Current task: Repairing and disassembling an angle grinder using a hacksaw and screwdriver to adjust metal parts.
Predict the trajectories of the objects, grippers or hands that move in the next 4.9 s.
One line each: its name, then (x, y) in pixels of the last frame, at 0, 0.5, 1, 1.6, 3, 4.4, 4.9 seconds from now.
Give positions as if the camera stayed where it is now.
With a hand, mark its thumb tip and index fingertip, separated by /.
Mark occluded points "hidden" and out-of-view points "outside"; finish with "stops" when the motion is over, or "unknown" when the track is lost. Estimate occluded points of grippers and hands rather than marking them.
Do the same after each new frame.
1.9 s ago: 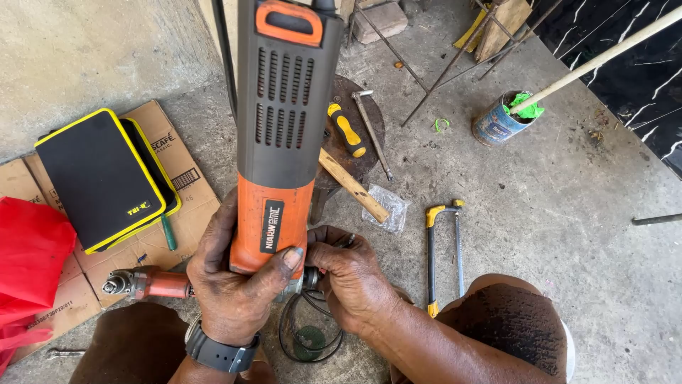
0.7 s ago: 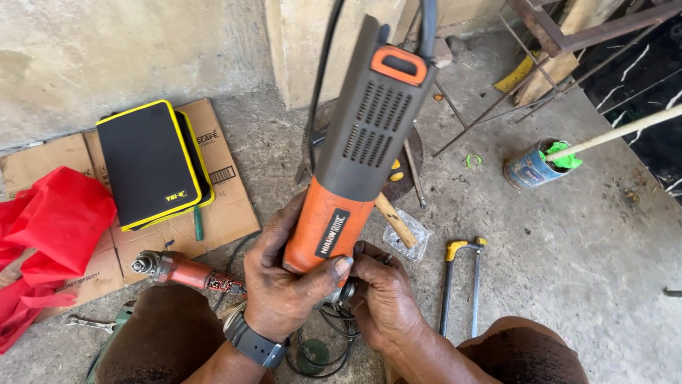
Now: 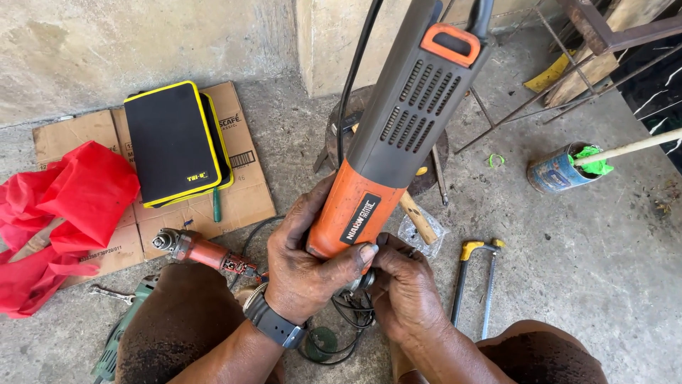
orange and gray angle grinder: (371, 183) (370, 180) (370, 182) (373, 182) (369, 185) (306, 157) (358, 130)
small dark metal pin: hidden hidden hidden hidden hidden (413, 248) (517, 231)
flat silver metal strip: hidden hidden hidden hidden hidden (419, 198) (546, 180)
left hand: (368, 246)/(338, 176) (369, 245)/(337, 173) (367, 244)/(334, 173) (367, 244)/(335, 173) (365, 246)/(331, 174) (306, 196)/(289, 172) (368, 146)/(349, 142)
right hand: (362, 254)/(356, 237) (361, 252)/(359, 245) (360, 247)/(366, 252) (363, 246)/(363, 248) (356, 249)/(371, 255) (419, 225)/(425, 227) (548, 220)/(543, 216)

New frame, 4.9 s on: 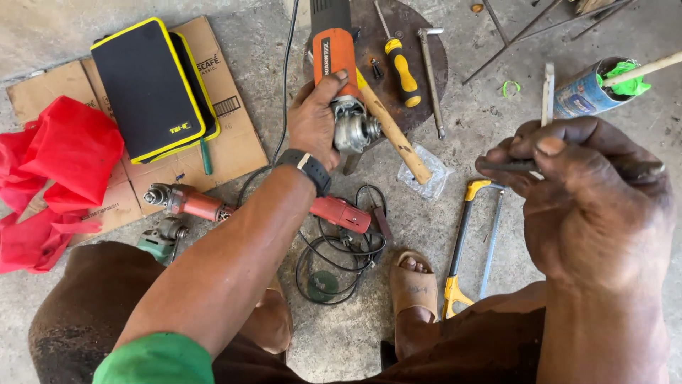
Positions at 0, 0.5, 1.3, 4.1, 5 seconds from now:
orange and gray angle grinder: (335, 59) (368, 46) (369, 56) (365, 51) (365, 51)
yellow-handled hacksaw: (469, 247) (469, 247) (469, 247) outside (605, 159)
small dark metal pin: (506, 166) hidden hidden (400, 256) (376, 265)
flat silver metal strip: (548, 96) (532, 104) (522, 103) hidden hidden
left hand: (345, 77)/(329, 76) (387, 62)/(363, 57) (356, 53)/(335, 60) (383, 258)/(407, 247) (356, 270)/(387, 253)
right hand: (546, 149)/(540, 145) (523, 160)/(515, 151) (510, 151)/(505, 142) outside/(633, 378) outside

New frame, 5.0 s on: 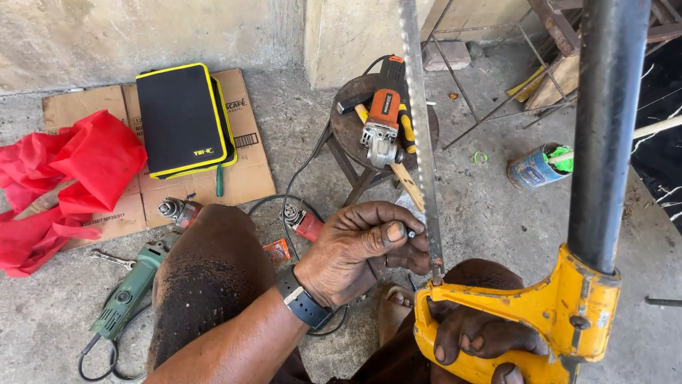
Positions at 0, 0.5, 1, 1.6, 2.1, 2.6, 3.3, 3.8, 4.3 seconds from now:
yellow-handled hacksaw: (554, 181) (512, 177) (497, 176) (484, 191) (459, 196) (467, 193) (486, 155) (481, 159) (485, 168)
small dark metal pin: (411, 234) (408, 221) (404, 217) hidden hidden hidden hidden hidden hidden
left hand: (399, 234)/(417, 228) (400, 223)/(408, 215) (395, 217)/(403, 214) (390, 205)/(398, 205) (383, 198)/(393, 190) (379, 195)/(391, 201) (390, 210)/(403, 211) (389, 208)/(396, 214) (399, 209)/(409, 227)
right hand: (501, 367)/(477, 349) (485, 345)/(460, 329) (477, 342)/(455, 331) (464, 368)/(448, 356) (449, 375)/(435, 358) (462, 373)/(440, 353) (461, 317)/(443, 307) (453, 316)/(438, 308) (458, 326)/(441, 321)

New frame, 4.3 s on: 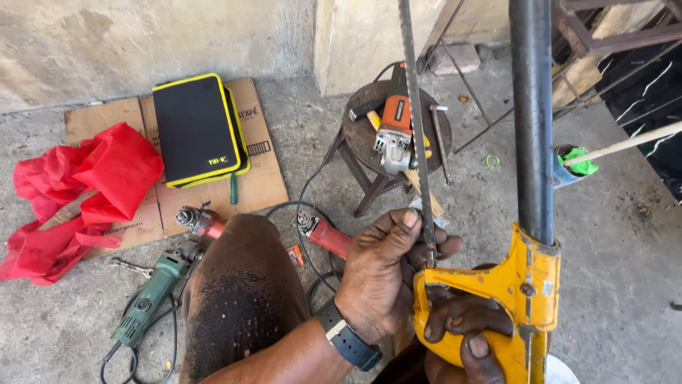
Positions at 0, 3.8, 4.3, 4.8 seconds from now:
yellow-handled hacksaw: (501, 176) hidden hidden (534, 189)
left hand: (414, 217)/(425, 236) (324, 144)/(331, 153) (303, 127)/(317, 138) (360, 172)/(374, 175)

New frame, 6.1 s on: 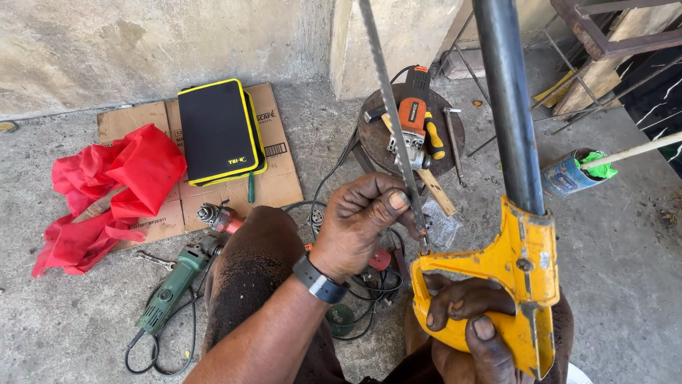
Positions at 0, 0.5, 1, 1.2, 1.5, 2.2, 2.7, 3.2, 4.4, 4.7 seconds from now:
yellow-handled hacksaw: (485, 165) (490, 190) (493, 201) (502, 173) (490, 147) (484, 147) (422, 227) (523, 182) (451, 151) (420, 216)
small dark metal pin: (410, 199) (391, 180) (373, 161) (397, 183) (407, 188) (407, 190) (394, 181) (381, 172) hidden hidden
left hand: (404, 203)/(410, 205) (335, 144)/(345, 153) (361, 163)/(370, 167) (387, 183)/(396, 187) (396, 188)/(407, 191) (399, 188)/(408, 195) (328, 144)/(338, 151) (371, 176)/(384, 178) (381, 182)/(394, 190) (332, 155)/(344, 163)

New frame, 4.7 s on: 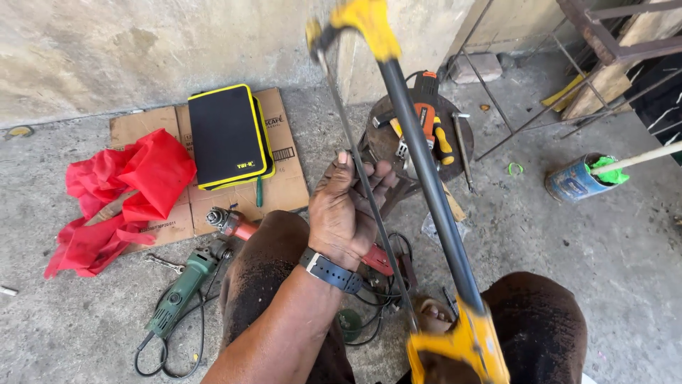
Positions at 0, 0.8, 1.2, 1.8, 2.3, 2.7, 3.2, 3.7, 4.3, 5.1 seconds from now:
yellow-handled hacksaw: (429, 219) (576, 209) (491, 146) (455, 155) (471, 162) (483, 160) (558, 164) (554, 173) (517, 168) (499, 171)
small dark metal pin: hidden (427, 228) (441, 269) (450, 282) (463, 272) (468, 265) (446, 238) (442, 230) (439, 217) hidden
left hand: (347, 159)/(358, 166) (423, 229)/(431, 230) (431, 261)/(449, 266) (444, 277)/(446, 278) (460, 267)/(459, 274) (460, 259)/(463, 266) (436, 237)/(438, 234) (432, 227)/(436, 226) (430, 219)/(435, 221) (421, 210)/(432, 216)
right hand: (457, 360)/(463, 355) (558, 375)/(536, 362) (465, 275)/(482, 258) (454, 292)/(462, 271) (458, 282)/(474, 273) (467, 271)/(477, 265) (516, 297)/(542, 286) (536, 331)/(525, 306) (511, 313)/(504, 297) (491, 317)/(485, 314)

